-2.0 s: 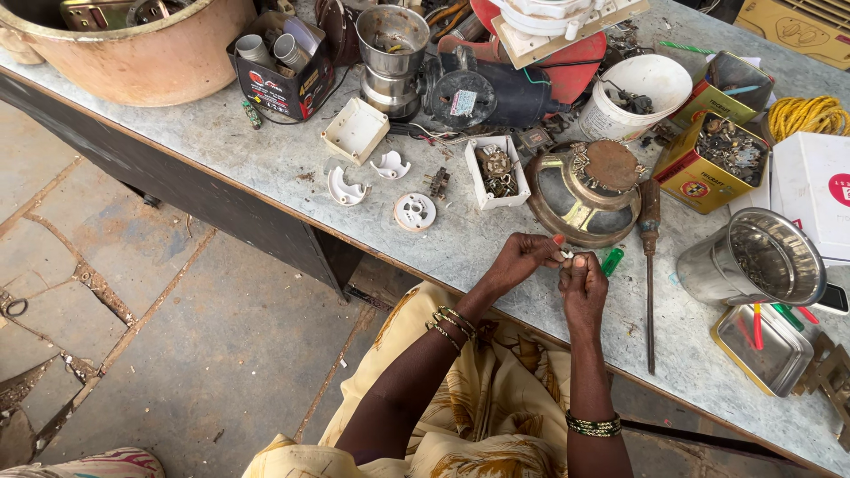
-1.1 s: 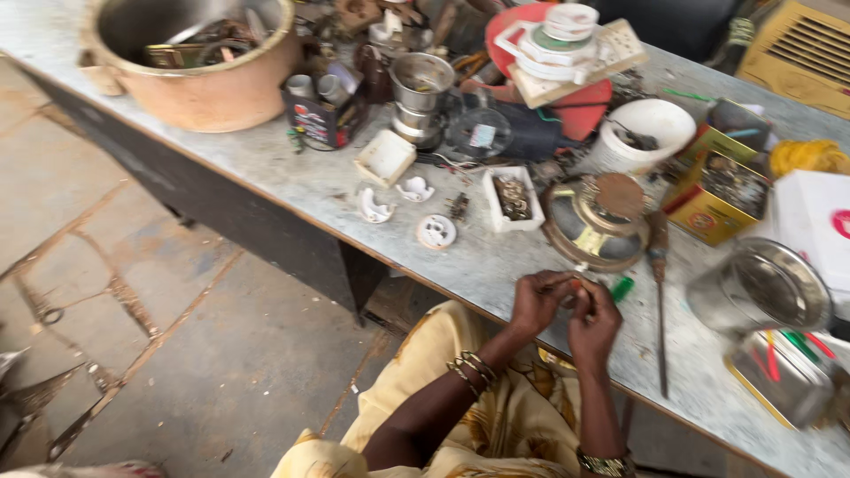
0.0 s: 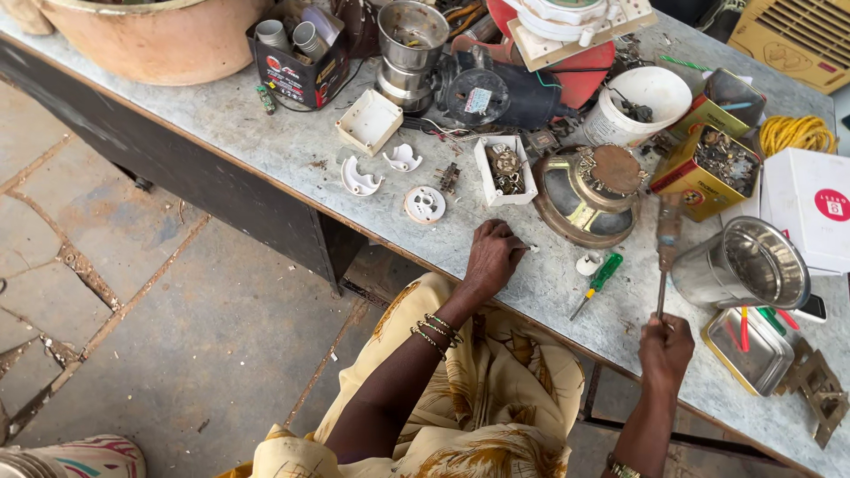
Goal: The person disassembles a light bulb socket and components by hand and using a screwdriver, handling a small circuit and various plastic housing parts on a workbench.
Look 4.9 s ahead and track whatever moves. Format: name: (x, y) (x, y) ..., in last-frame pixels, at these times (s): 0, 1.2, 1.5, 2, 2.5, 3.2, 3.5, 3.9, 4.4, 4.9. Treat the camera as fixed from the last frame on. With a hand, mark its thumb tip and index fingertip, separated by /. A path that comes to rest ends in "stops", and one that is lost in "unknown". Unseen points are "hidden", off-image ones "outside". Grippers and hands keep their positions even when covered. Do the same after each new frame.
large wooden-handled screwdriver: (665, 263) (588, 280) (570, 282) (607, 279) (613, 276) (633, 317) (577, 292) (584, 285) (607, 286) (594, 293)
left hand: (521, 250)/(521, 246) (521, 252)/(518, 250) (521, 251)/(518, 248) (522, 250)/(517, 247) (520, 252)/(518, 251) (555, 248)/(554, 251) (538, 246)/(524, 245) stops
right hand: (652, 319)/(654, 318) (592, 356)/(599, 325) (585, 353)/(587, 323) (607, 356)/(617, 327) (608, 346)/(621, 320) (622, 385)/(641, 364) (586, 358)/(599, 334) (592, 354)/(600, 330) (607, 364)/(615, 336) (595, 362)/(606, 339)

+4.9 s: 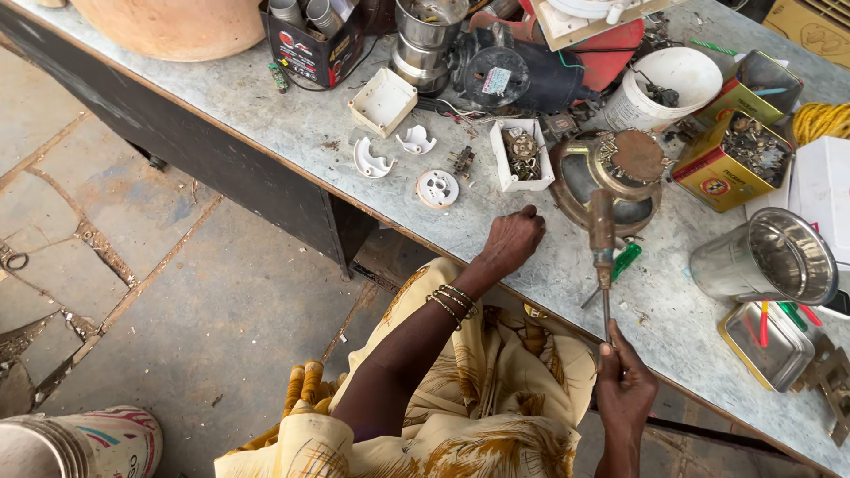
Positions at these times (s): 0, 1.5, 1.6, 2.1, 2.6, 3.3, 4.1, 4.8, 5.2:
large wooden-handled screwdriver: (604, 279) (672, 309) (665, 302) (578, 275) (568, 273) (644, 270) (623, 266) (680, 274) (677, 265)
small metal socket pin with white plastic bit: hidden (544, 228) (544, 231) (547, 230) (544, 233) (546, 234) (548, 232) (554, 228) (566, 230)
right hand: (603, 348)/(615, 325) (642, 365)/(659, 350) (638, 363)/(656, 346) (585, 341)/(595, 319) (583, 336)/(591, 314) (622, 345)/(628, 323) (616, 341)/(625, 317) (663, 339)/(678, 319) (644, 277)/(646, 268)

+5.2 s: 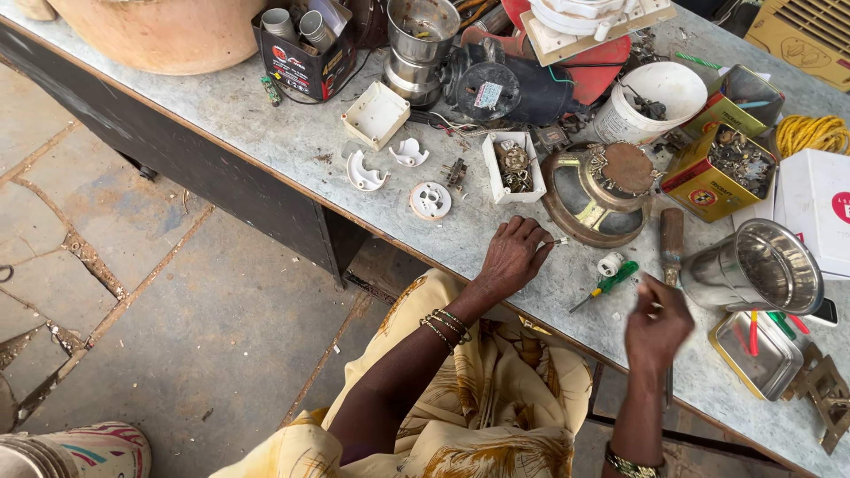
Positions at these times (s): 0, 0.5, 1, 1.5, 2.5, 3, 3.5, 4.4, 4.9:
large wooden-handled screwdriver: (671, 279) (671, 279) (671, 279) (671, 279) (671, 279) (671, 279) (666, 276) (614, 273) (571, 287)
small metal socket pin with white plastic bit: (560, 242) (562, 250) (558, 249) (559, 241) (559, 241) (557, 240) (536, 239) stops
left hand: (550, 249)/(545, 240) (555, 256)/(552, 243) (550, 257)/(548, 250) (550, 247)/(548, 247) (550, 246)/(545, 253) (549, 247)/(548, 259) (529, 250)/(524, 250) (535, 248)/(530, 248) (536, 249)/(533, 248)
right hand: (636, 289)/(638, 280) (574, 245)/(568, 251) (565, 249)/(560, 254) (569, 247)/(567, 240) (559, 244)/(556, 246) (580, 252)/(575, 241) (660, 331)/(671, 326) (607, 351)/(619, 323) (596, 353)/(601, 328)

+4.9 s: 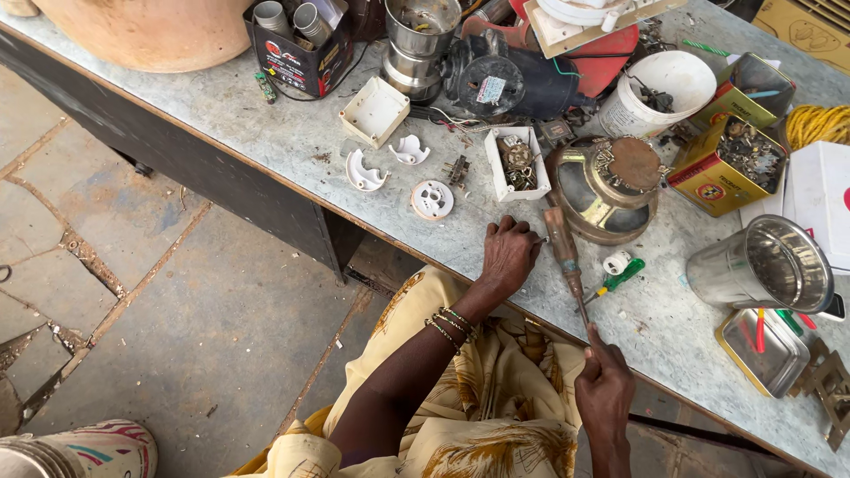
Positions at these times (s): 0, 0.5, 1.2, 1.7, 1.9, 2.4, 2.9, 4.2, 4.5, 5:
large wooden-handled screwdriver: (575, 285) (617, 282) (577, 282) (581, 279) (580, 281) (579, 288) (599, 285) (681, 282) stops
small metal socket pin with white plastic bit: (545, 240) (546, 239) (543, 237) (545, 237) (544, 238) (542, 238) (547, 242) (557, 247) (565, 252) (563, 255)
left hand: (539, 247)/(535, 246) (540, 245)/(536, 242) (532, 245)/(531, 244) (530, 246)/(530, 245) (532, 246)/(532, 244) (533, 246)/(530, 245) (536, 245)/(532, 245) (545, 249)/(544, 244) (551, 253)/(551, 247) (555, 256)/(552, 250)
right hand: (600, 353)/(606, 328) (621, 356)/(632, 331) (597, 354)/(597, 326) (602, 354)/(603, 326) (609, 359)/(608, 327) (608, 360)/(603, 332) (615, 362)/(617, 335) (670, 323)/(672, 306) (569, 257)/(577, 234) (571, 245)/(561, 265)

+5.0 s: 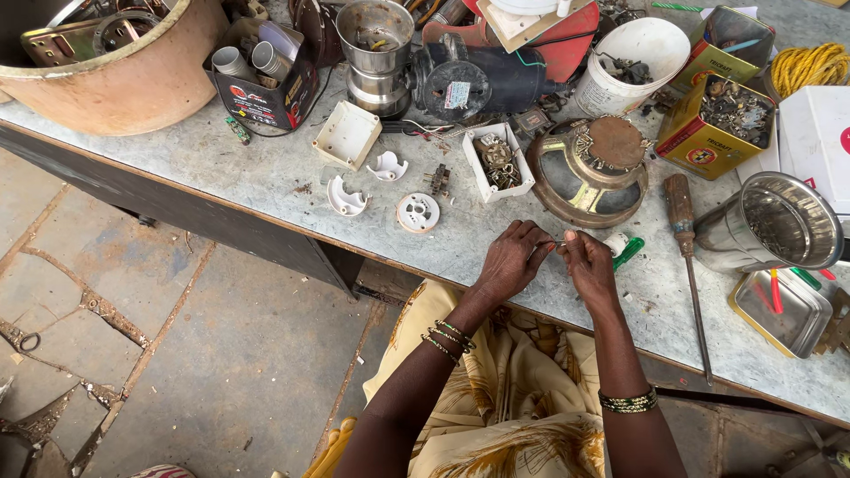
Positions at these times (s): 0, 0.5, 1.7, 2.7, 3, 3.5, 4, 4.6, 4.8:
left hand: (549, 247)/(546, 241) (547, 246)/(545, 240) (546, 249)/(545, 244) (549, 248)/(544, 248) (540, 246)/(543, 263) (539, 249)/(545, 269) (542, 250)/(542, 265) stops
right hand: (566, 232)/(560, 253) (563, 246)/(566, 240) (564, 244)/(560, 247) (560, 242)/(555, 240) (575, 240)/(568, 242) (555, 247)/(550, 248) stops

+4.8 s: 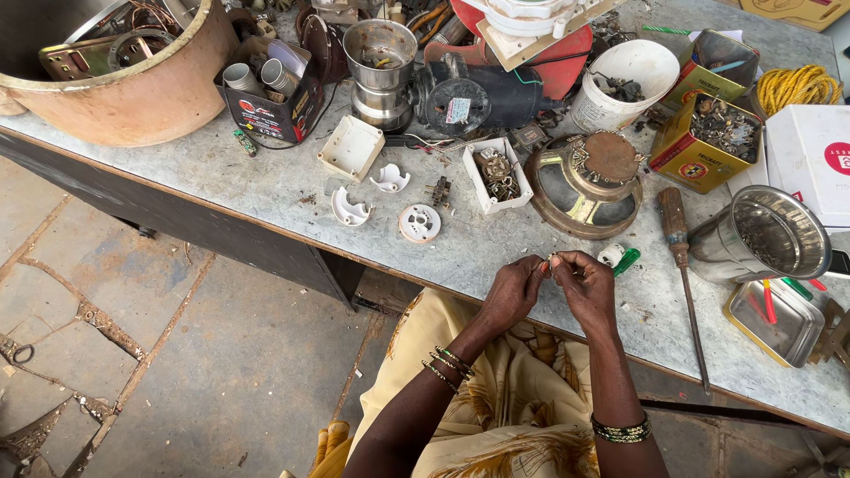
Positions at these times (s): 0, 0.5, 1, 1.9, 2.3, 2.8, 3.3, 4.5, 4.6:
large wooden-handled screwdriver: (681, 260) (681, 260) (681, 260) (672, 260) (676, 264) (681, 265) (591, 281) (641, 290) (632, 295)
small white cylindrical socket core: (611, 255) (611, 255) (611, 255) (612, 255) (598, 254) (570, 261) (554, 260) (552, 236) (551, 235)
left hand: (545, 266)/(542, 273) (542, 261)/(542, 278) (539, 262)/(542, 287) (601, 268)/(594, 248) (577, 265)/(578, 240) (552, 271)/(540, 235) (548, 269)/(543, 253) (549, 243)/(538, 222) (550, 241)/(543, 223)
right hand: (553, 260)/(550, 262) (552, 258)/(547, 259) (566, 254)/(567, 242) (676, 325)/(686, 314) (679, 330)/(690, 319) (692, 340)/(696, 332) (621, 353)/(620, 347) (650, 367)/(660, 345) (646, 370)/(656, 351)

